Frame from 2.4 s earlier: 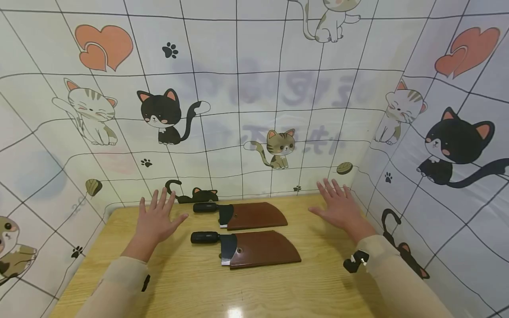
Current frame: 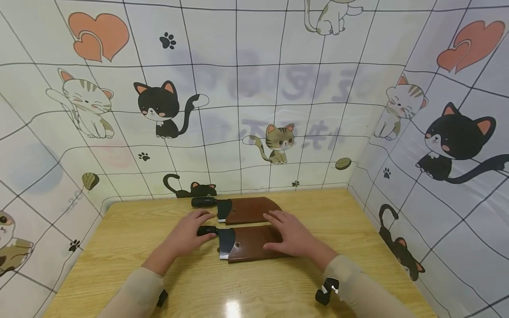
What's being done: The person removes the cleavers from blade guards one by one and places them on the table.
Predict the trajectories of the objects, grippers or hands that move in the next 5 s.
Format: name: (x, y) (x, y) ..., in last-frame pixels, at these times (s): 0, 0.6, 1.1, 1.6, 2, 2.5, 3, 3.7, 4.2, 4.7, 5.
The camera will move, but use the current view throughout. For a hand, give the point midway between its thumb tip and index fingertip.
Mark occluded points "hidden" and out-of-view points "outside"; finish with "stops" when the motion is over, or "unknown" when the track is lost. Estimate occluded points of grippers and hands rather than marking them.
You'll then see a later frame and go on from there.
brown leather blade guard: (260, 243) (260, 243) (258, 242) (259, 242) (259, 242) (262, 239) (263, 238) (265, 238) (266, 238) (266, 238) (270, 237)
right hand: (267, 231) (250, 240) (241, 244) (241, 245) (241, 244) (242, 240) (244, 239) (245, 239) (245, 239) (246, 239) (251, 236)

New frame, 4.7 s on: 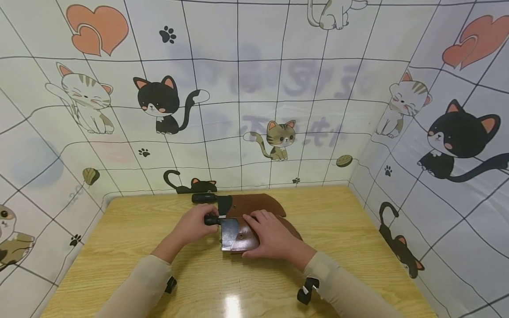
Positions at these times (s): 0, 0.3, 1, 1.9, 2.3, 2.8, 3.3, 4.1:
black-handled cleaver: (230, 231) (227, 231) (224, 230) (219, 232) (217, 233) (217, 233) (214, 233) (209, 236)
brown leather blade guard: (266, 235) (270, 234) (274, 232) (282, 233) (284, 232) (286, 233) (291, 232) (299, 232)
left hand: (220, 223) (216, 221) (212, 222) (207, 224) (205, 225) (205, 225) (201, 224) (197, 227)
right hand: (246, 235) (251, 233) (255, 232) (261, 232) (264, 231) (265, 232) (270, 230) (279, 230)

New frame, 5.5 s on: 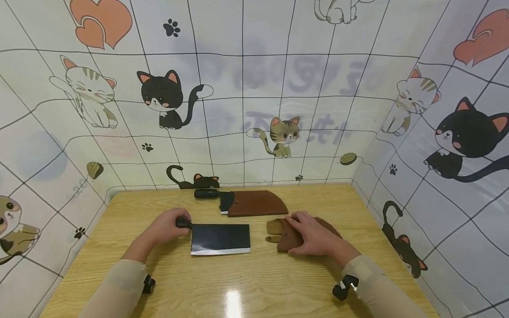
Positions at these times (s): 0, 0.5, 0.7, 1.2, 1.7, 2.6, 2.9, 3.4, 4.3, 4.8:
left hand: (192, 228) (192, 229) (192, 230) (192, 229) (195, 224) (213, 199) (219, 196) (218, 194) (221, 193) (223, 193)
right hand: (290, 234) (289, 236) (289, 236) (289, 237) (288, 232) (269, 208) (263, 205) (255, 202) (244, 204) (243, 203)

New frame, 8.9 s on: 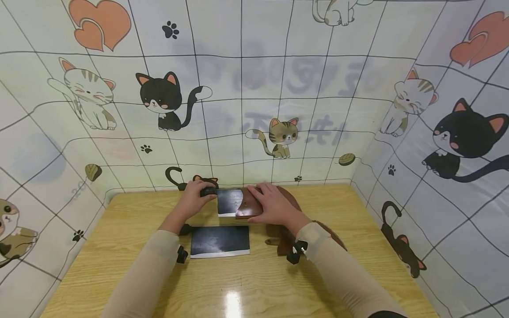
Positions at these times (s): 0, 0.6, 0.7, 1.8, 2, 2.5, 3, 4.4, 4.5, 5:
black-handled cleaver: (227, 201) (226, 201) (226, 200) (225, 202) (222, 201) (220, 201) (219, 201) (209, 201) stops
brown leather blade guard: (266, 201) (266, 201) (266, 201) (268, 202) (272, 202) (273, 202) (276, 202) (288, 200) (289, 200) (295, 200)
left hand: (218, 192) (217, 192) (217, 192) (216, 192) (213, 192) (211, 193) (209, 193) (199, 193) stops
right hand: (251, 204) (252, 204) (252, 204) (255, 204) (257, 204) (259, 204) (261, 204) (272, 202) (273, 202) (279, 202)

